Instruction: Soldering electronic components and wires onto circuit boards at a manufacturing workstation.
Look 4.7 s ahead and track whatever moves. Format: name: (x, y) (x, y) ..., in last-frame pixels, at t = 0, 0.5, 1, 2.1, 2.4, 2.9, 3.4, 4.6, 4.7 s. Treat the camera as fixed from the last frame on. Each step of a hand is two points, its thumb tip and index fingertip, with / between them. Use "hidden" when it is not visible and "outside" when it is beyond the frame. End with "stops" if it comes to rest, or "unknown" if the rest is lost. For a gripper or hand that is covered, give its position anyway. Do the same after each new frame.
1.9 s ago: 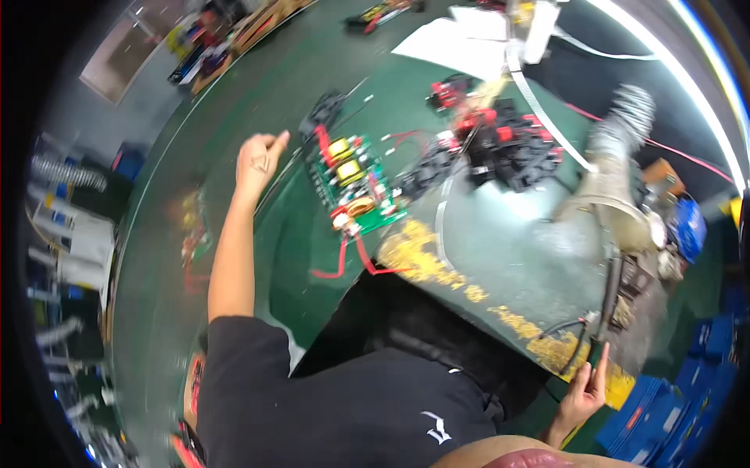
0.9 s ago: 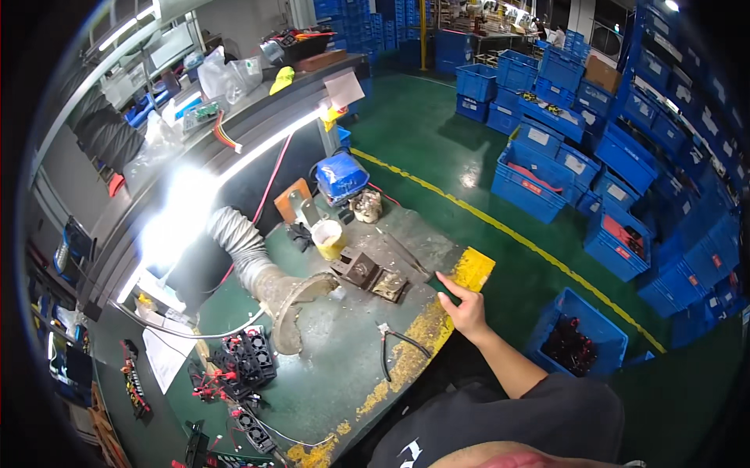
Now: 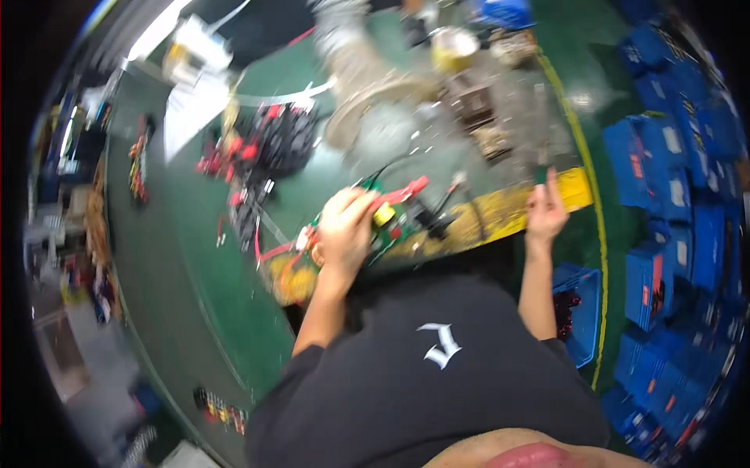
green-handled soldering iron: (541, 152) (545, 152) (549, 158) (522, 149) (524, 147) (526, 148) (528, 146) (533, 143) (533, 142)
green circuit board with wired black fan panel: (366, 225) (349, 245) (354, 245) (347, 230) (348, 231) (348, 228) (349, 227) (352, 220) (352, 220)
left hand: (375, 206)/(373, 197) (385, 204)/(379, 189) (394, 191)/(401, 167) (383, 173)/(369, 161) (386, 168)/(380, 157) (393, 184)/(380, 178) (396, 171)/(393, 170) (391, 164)/(385, 150) (391, 165)/(384, 147)
right hand: (538, 188)/(551, 169) (540, 188)/(552, 171) (544, 191)/(556, 175) (524, 186)/(530, 164) (526, 185)/(531, 163) (526, 184)/(534, 162) (528, 183)/(536, 162) (534, 180)/(541, 158) (534, 180)/(541, 158)

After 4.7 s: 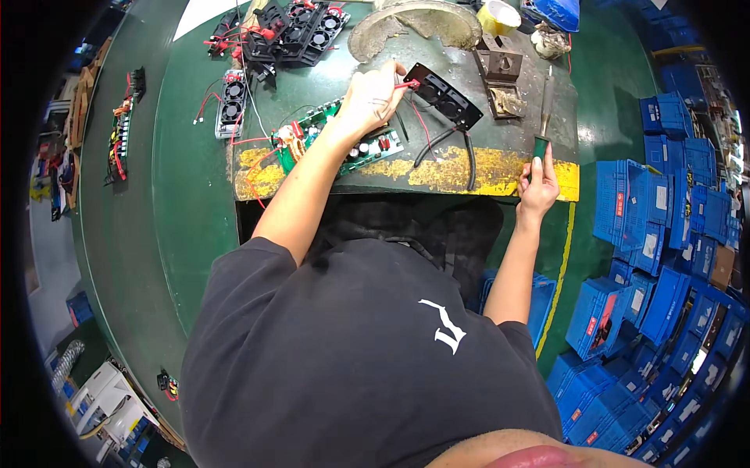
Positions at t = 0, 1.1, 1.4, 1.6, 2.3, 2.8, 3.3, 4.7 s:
green-handled soldering iron: (545, 125) (481, 143) (459, 142) (461, 139) (497, 149) (513, 173) (503, 184) (471, 199)
long silver solder wire: (258, 117) (258, 117) (258, 117) (258, 117) (262, 121) (251, 109) (149, 96) (272, 94)
left hand: (404, 91)/(404, 73) (422, 117)/(417, 110) (422, 110)/(419, 106) (419, 114)/(417, 109) (260, 119)/(265, 114) (247, 108)/(250, 99) (214, 102)/(227, 84) (386, 148)/(424, 136)
right hand: (536, 159)/(548, 144) (475, 184)/(491, 162) (455, 184)/(471, 161) (458, 182)/(475, 159) (493, 196)/(508, 173) (506, 216)/(521, 194) (498, 228)/(513, 205) (483, 243)/(491, 217)

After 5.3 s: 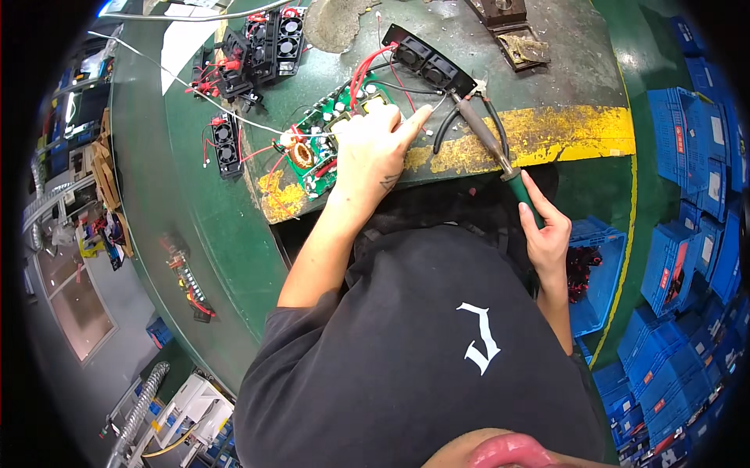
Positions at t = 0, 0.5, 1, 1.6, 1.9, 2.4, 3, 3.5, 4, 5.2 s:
green-handled soldering iron: (502, 159) (501, 158) (500, 160) (501, 160) (500, 160) (512, 162) (509, 162) (506, 162) (509, 164) (490, 118)
long silver solder wire: (252, 124) (254, 120) (255, 120) (253, 125) (251, 129) (252, 122) (257, 117) (256, 118) (254, 133) (244, 153)
left hand: (394, 134)/(428, 107) (395, 133)/(429, 107) (395, 132)/(427, 107) (397, 136)/(428, 108) (398, 139)/(421, 112) (401, 139)/(430, 114) (407, 135)/(436, 110) (406, 133)/(436, 108) (382, 157)/(392, 140) (423, 105)/(420, 96)

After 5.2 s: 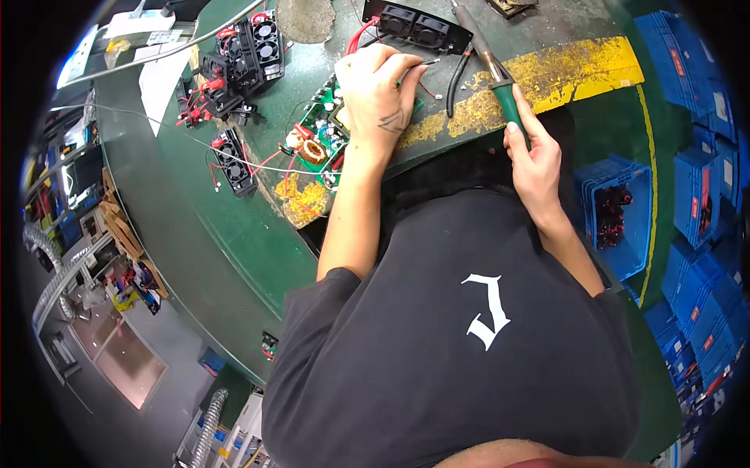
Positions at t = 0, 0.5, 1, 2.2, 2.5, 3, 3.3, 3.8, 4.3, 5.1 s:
green-handled soldering iron: (496, 70) (480, 69) (511, 84) (501, 108) (500, 107) (503, 107) stops
long silver solder wire: (252, 164) (244, 157) (245, 156) (244, 150) (244, 149) (246, 150) (246, 152) (249, 153) stops
right hand: (510, 126)/(515, 90) (498, 123)/(504, 85) (531, 133)/(535, 98) (534, 153)/(531, 119) (530, 153)/(528, 118) (538, 151)/(533, 115) (538, 153)/(533, 114) (536, 150)/(529, 112) (540, 151)/(537, 121) (533, 148)/(531, 118)

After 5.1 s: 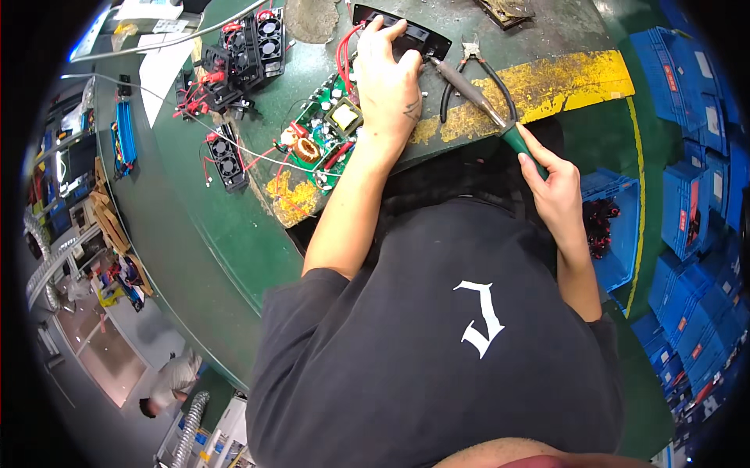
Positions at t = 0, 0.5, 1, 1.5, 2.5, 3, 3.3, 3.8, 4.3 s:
green-handled soldering iron: (496, 119) (504, 124) (559, 117) (554, 2) (425, 32) (411, 86) (435, 93) (406, 121) (418, 73)
green circuit board with two black end panels: hidden hidden (329, 429) (329, 429) (329, 429) (329, 429) (329, 429) (336, 425) (276, 407)
left hand: (417, 66)/(416, 58) (419, 63)/(414, 59) (420, 54)/(408, 50) (234, 309)/(235, 304) (348, 414)/(345, 417) (339, 409)/(330, 408) (361, 410)/(355, 411) (346, 416)/(341, 416) (263, 416)/(259, 415)
right hand: (522, 156)/(520, 127) (535, 165)/(533, 135) (572, 167)/(576, 135) (570, 23)/outside (467, 71)/(450, 48) (461, 134)/(445, 98) (465, 153)/(460, 122) (417, 149)/(418, 117) (465, 122)/(456, 86)

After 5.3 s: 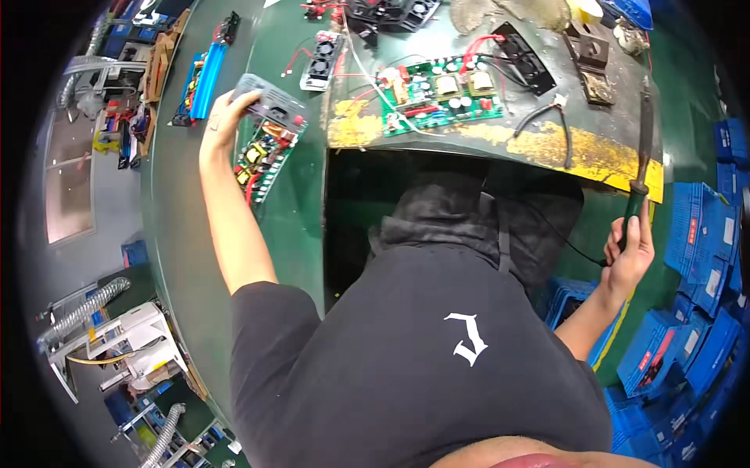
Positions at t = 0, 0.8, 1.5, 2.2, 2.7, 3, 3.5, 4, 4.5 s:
green-handled soldering iron: (641, 173) (635, 201) (631, 177) (628, 170) (602, 154) (589, 151) (572, 142) (564, 147) (571, 172)
green circuit board with two black end panels: (261, 158) (274, 136) stops
left hand: (257, 89)/(263, 89) (386, 54)/(394, 44) (473, 64)/(474, 56) (444, 41)/(449, 35) (479, 65)/(483, 59) (508, 76)/(510, 69) (516, 82)/(515, 76) (516, 90)/(519, 82) (515, 91)/(522, 84)
right hand: (634, 219)/(644, 196) (625, 245)/(635, 226) (619, 217)/(631, 199) (618, 212)/(630, 195) (596, 199)/(610, 182) (588, 190)/(601, 172) (572, 179)/(582, 160) (562, 185)/(575, 165) (572, 215)/(585, 192)

